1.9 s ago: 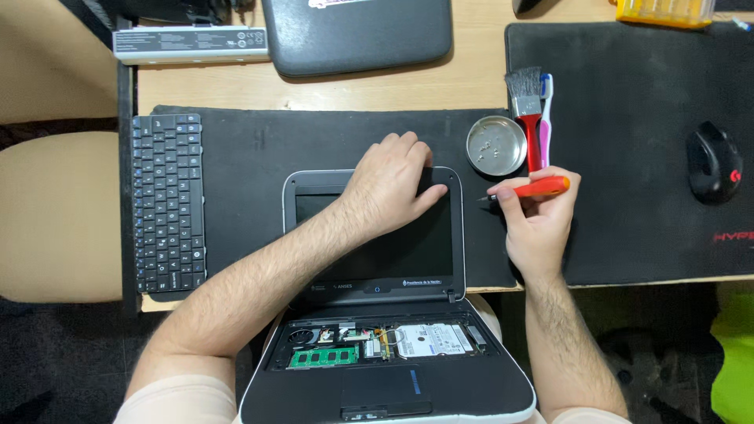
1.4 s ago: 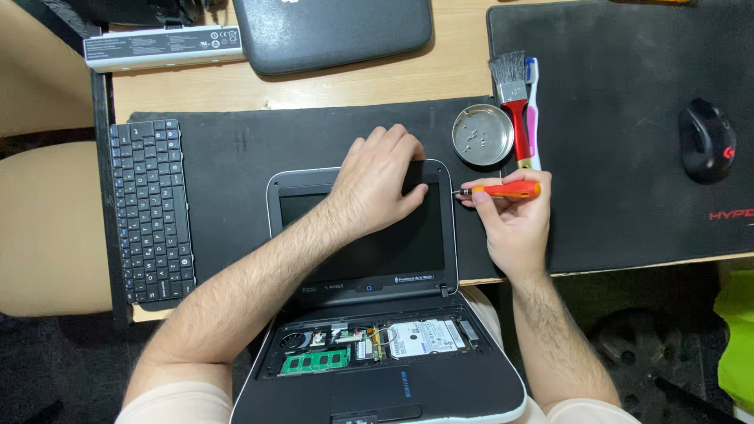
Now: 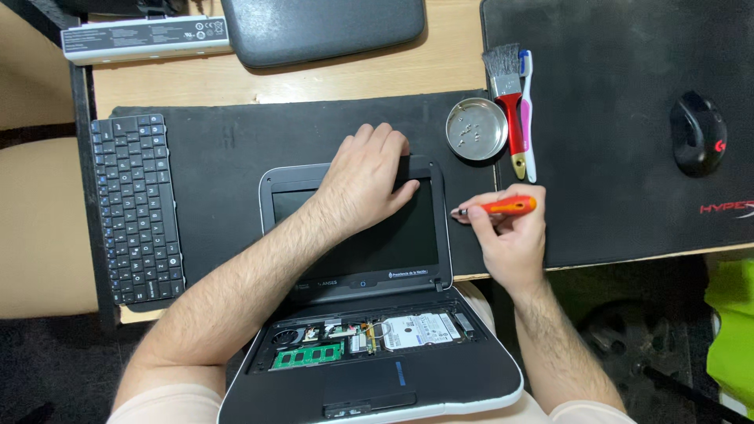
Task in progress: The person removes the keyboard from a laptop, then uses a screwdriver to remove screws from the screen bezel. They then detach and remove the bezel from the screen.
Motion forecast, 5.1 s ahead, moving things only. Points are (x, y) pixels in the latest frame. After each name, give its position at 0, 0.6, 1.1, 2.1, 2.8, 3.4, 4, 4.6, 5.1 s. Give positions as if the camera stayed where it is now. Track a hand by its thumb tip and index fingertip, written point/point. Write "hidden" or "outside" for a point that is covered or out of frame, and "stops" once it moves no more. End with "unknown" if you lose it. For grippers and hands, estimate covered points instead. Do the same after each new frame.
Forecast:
orange-red screwdriver: (503, 206) (479, 225) (500, 245) (485, 266) (503, 239) (319, 102) (254, 128) (235, 136) (232, 160)
black screen bezel: (363, 283) (363, 282) (364, 281) (363, 282) (360, 284) (362, 286) (360, 287) (352, 290) (348, 292)
open black and white laptop: (366, 309) (366, 308) (366, 308) (366, 309) (364, 312) (366, 312) (362, 312) (354, 314) (351, 317)
left hand: (410, 186)/(402, 156) (412, 183)/(403, 153) (411, 185)/(401, 155) (410, 184)/(401, 155) (361, 188)/(325, 163) (400, 205)/(362, 154) (398, 211)/(362, 159) (390, 214)/(355, 182) (387, 213)/(354, 188)
right hand: (473, 205)/(501, 196) (451, 221)/(474, 215) (467, 245)/(494, 237) (455, 261)/(472, 256) (472, 249)/(491, 238) (301, 126)/(308, 79) (252, 158)/(242, 137) (233, 161)/(228, 148) (240, 188)/(230, 169)

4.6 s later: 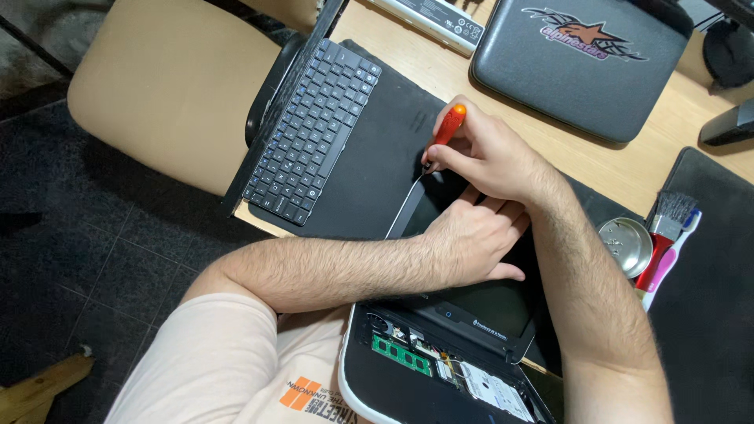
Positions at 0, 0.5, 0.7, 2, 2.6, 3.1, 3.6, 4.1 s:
orange-red screwdriver: (447, 131) (437, 150) (441, 136) (541, 111) (436, 177) (412, 181) (400, 180) (396, 189)
left hand: (532, 275)/(508, 226) (535, 273)/(506, 231) (538, 269)/(509, 231) (507, 228)/(474, 186) (435, 163)/(439, 177) (434, 174)/(441, 178) (436, 173)/(440, 179) (436, 172)/(440, 172)
right hand: (429, 148)/(432, 135) (425, 174)/(430, 156) (420, 164)/(429, 148) (503, 128)/(523, 110) (422, 196)/(430, 169) (405, 202)/(411, 178) (399, 200)/(403, 175) (398, 209)/(400, 184)

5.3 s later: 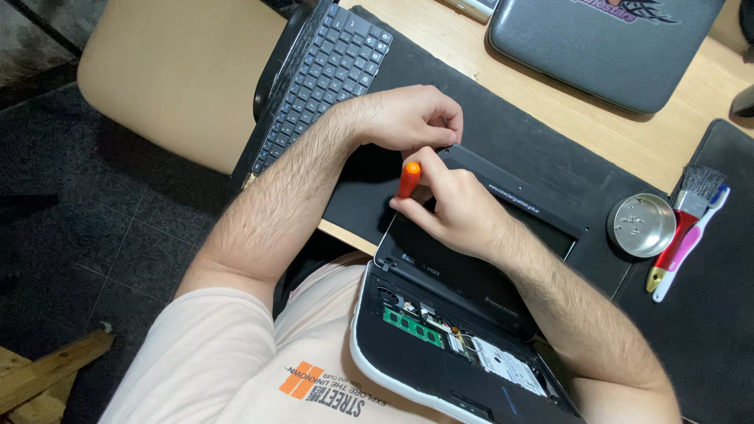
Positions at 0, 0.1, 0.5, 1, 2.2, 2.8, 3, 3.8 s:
orange-red screwdriver: (408, 181) (405, 184) (397, 202) (390, 207) (389, 208) (414, 192) (499, 202) (645, 265)
left hand: (453, 136)/(449, 145) (452, 135)/(447, 145) (454, 137)/(451, 147) (453, 138)/(448, 149) (450, 139)/(442, 152) (459, 147)/(446, 153) (460, 153)/(457, 156) (455, 176)/(456, 146)
right hand: (398, 202)/(405, 179) (393, 207)/(402, 185) (394, 217)/(393, 196) (377, 231)/(391, 210) (379, 230)/(395, 212) (403, 211)/(413, 197) (491, 214)/(487, 214) (590, 262)/(625, 273)

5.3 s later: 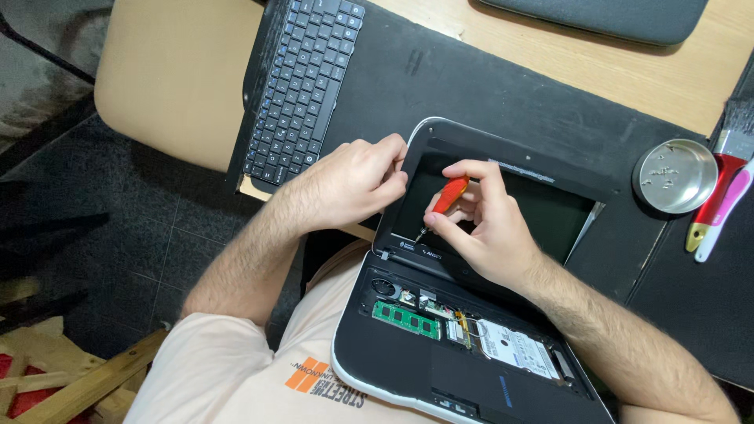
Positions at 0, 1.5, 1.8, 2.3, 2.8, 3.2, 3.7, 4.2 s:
orange-red screwdriver: (447, 200) (446, 203) (459, 208) (471, 212) (518, 229) (544, 237) (557, 241) (628, 262)
left hand: (401, 168)/(398, 175) (394, 253)/(392, 235) (392, 253)/(392, 234) (395, 252)/(397, 236) stops
right hand: (434, 219)/(447, 171) (439, 224)/(444, 176) (450, 225)/(459, 180) (464, 231)/(472, 186) (508, 247)/(522, 204) (532, 254)/(550, 215) (547, 253)/(563, 215) (597, 271)/(660, 233)

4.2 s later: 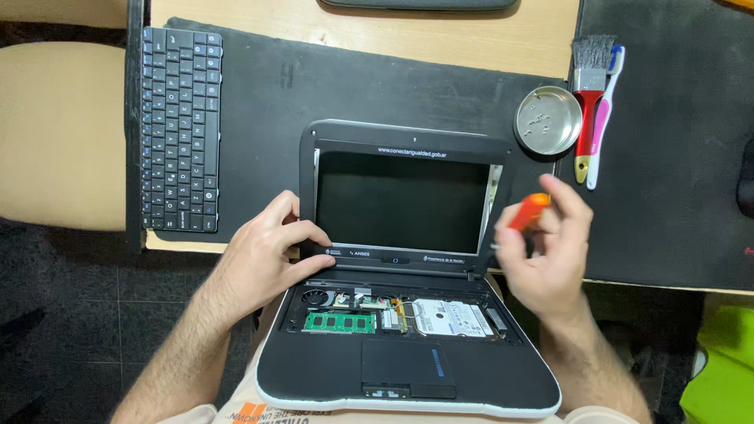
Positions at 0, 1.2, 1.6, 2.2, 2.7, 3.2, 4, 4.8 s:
orange-red screwdriver: (527, 213) (542, 240) (532, 236) (552, 238) (553, 245) (546, 225) (541, 218) (582, 221)
black screen bezel: (395, 259) (405, 245) (405, 239) (408, 228) (418, 213) (418, 219) (421, 227) (452, 244)
left hand: (322, 261)/(324, 247) (311, 237)/(288, 165) (306, 224)/(309, 192) (294, 232)/(313, 227) (302, 219)/(315, 224) (321, 215)/(322, 204) (323, 216)/(326, 202) (349, 216)/(357, 219)
right hand: (506, 228)/(544, 180) (501, 245)/(512, 228) (497, 248)/(511, 216) (507, 239)/(520, 237) (509, 233)/(524, 236) (520, 217)/(542, 203) (520, 215)/(537, 190) (559, 212)/(562, 192)

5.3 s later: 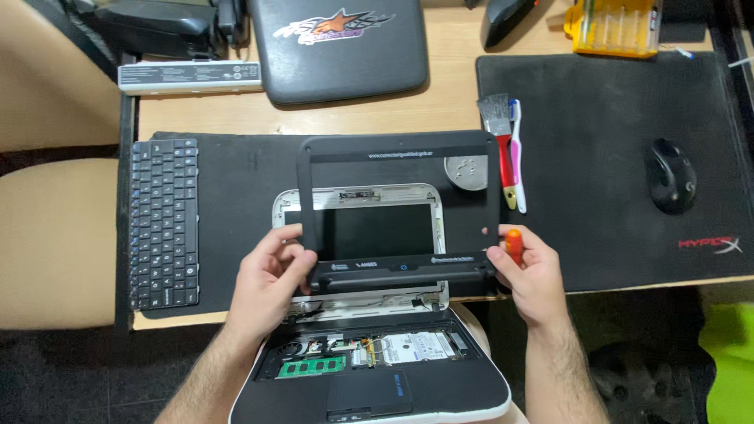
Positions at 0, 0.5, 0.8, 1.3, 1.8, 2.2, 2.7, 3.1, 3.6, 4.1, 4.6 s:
orange-red screwdriver: (514, 247) (514, 260) (537, 254) (514, 240) (515, 230) (527, 227) (500, 221) (498, 227) (509, 214) (504, 218) (502, 216)
black screen bezel: (403, 267) (389, 278) (408, 259) (402, 252) (404, 261) (415, 262) (414, 249) (166, 192) (109, 230) (149, 220) (150, 230)
left hand: (309, 256)/(309, 232) (303, 215)/(319, 202) (315, 227)/(329, 206) (318, 276)/(316, 271) (296, 273)/(305, 261) (315, 284)/(307, 282) (314, 280)/(312, 270) (69, 302)/(71, 291) (61, 289)/(66, 284) (125, 269)/(130, 279) (123, 272)/(99, 289)
right hand: (488, 248)/(489, 229) (491, 259)/(493, 235) (517, 252)/(519, 232) (488, 241)/(491, 234) (491, 226)/(501, 233) (496, 239)/(510, 209) (469, 223)/(476, 199) (468, 229)/(466, 216) (480, 213)/(483, 212) (473, 212)/(479, 213) (473, 207)/(475, 211)

